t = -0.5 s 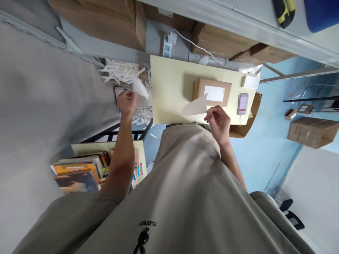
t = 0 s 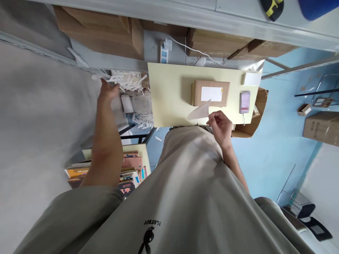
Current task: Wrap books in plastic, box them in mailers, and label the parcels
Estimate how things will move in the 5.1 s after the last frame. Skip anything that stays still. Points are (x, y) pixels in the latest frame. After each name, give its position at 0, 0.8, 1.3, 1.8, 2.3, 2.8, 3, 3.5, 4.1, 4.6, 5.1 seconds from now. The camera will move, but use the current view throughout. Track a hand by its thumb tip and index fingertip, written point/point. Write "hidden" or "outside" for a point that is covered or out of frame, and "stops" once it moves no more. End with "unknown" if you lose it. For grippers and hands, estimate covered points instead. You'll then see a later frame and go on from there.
white shipping label: (200, 111) (223, 103) (227, 101) (223, 102) (212, 97) (205, 93) (205, 93) (206, 93) (206, 93) (207, 92) (205, 94)
right hand: (209, 114)/(208, 119) (227, 110)/(225, 113) (224, 112)/(222, 111) (234, 102)/(230, 107) (223, 93)/(223, 101) (216, 93)/(214, 95) (217, 93)/(214, 95) (217, 94)/(215, 96) (205, 96)/(205, 96) (201, 96)/(201, 97) (199, 95)/(198, 92)

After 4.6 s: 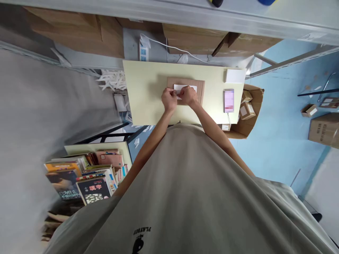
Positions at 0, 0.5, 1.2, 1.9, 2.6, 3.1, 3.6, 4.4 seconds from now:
small brown cardboard parcel: (185, 91) (185, 91) (185, 91) (185, 96) (185, 111) (195, 117) (232, 121) (240, 127)
left hand: (174, 90)/(173, 92) (174, 97)/(172, 92) (172, 102)/(168, 95) (172, 109)/(167, 104) (168, 109)/(168, 109) (189, 113)/(187, 112) (261, 128)/(260, 121) (262, 128)/(259, 125)
right hand: (178, 94)/(179, 96) (176, 94)/(176, 90) (181, 100)/(182, 96) (199, 111)/(199, 108) (200, 112)/(201, 113) (221, 126)/(218, 124) (268, 135)/(261, 133) (270, 131)/(266, 129)

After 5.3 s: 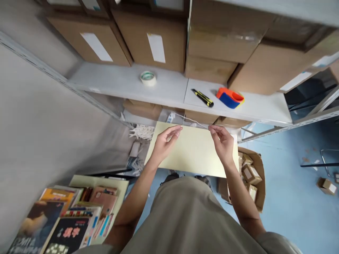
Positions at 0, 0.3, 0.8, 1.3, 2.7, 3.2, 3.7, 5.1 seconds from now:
black book with red characters: (66, 236) (66, 236) (66, 236) (66, 236) (66, 236) (66, 236) (66, 236) (72, 245)
left hand: (181, 132)/(182, 127) (154, 76)/(157, 70) outside outside outside unknown
right hand: (212, 129)/(210, 128) (197, 83)/(198, 83) outside outside outside unknown

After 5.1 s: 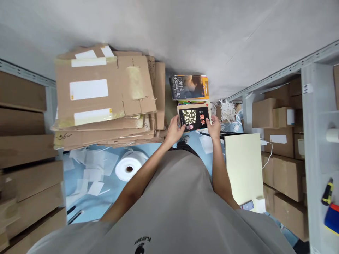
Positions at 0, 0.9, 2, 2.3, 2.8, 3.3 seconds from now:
dark book with portrait cover: (188, 87) (197, 60) (96, 98) (98, 100) (96, 99) (90, 97)
left hand: (184, 125)/(180, 115) (183, 73)/(177, 71) (67, 107)/(71, 107) (69, 110)/(72, 108) (70, 110)/(73, 108) unknown

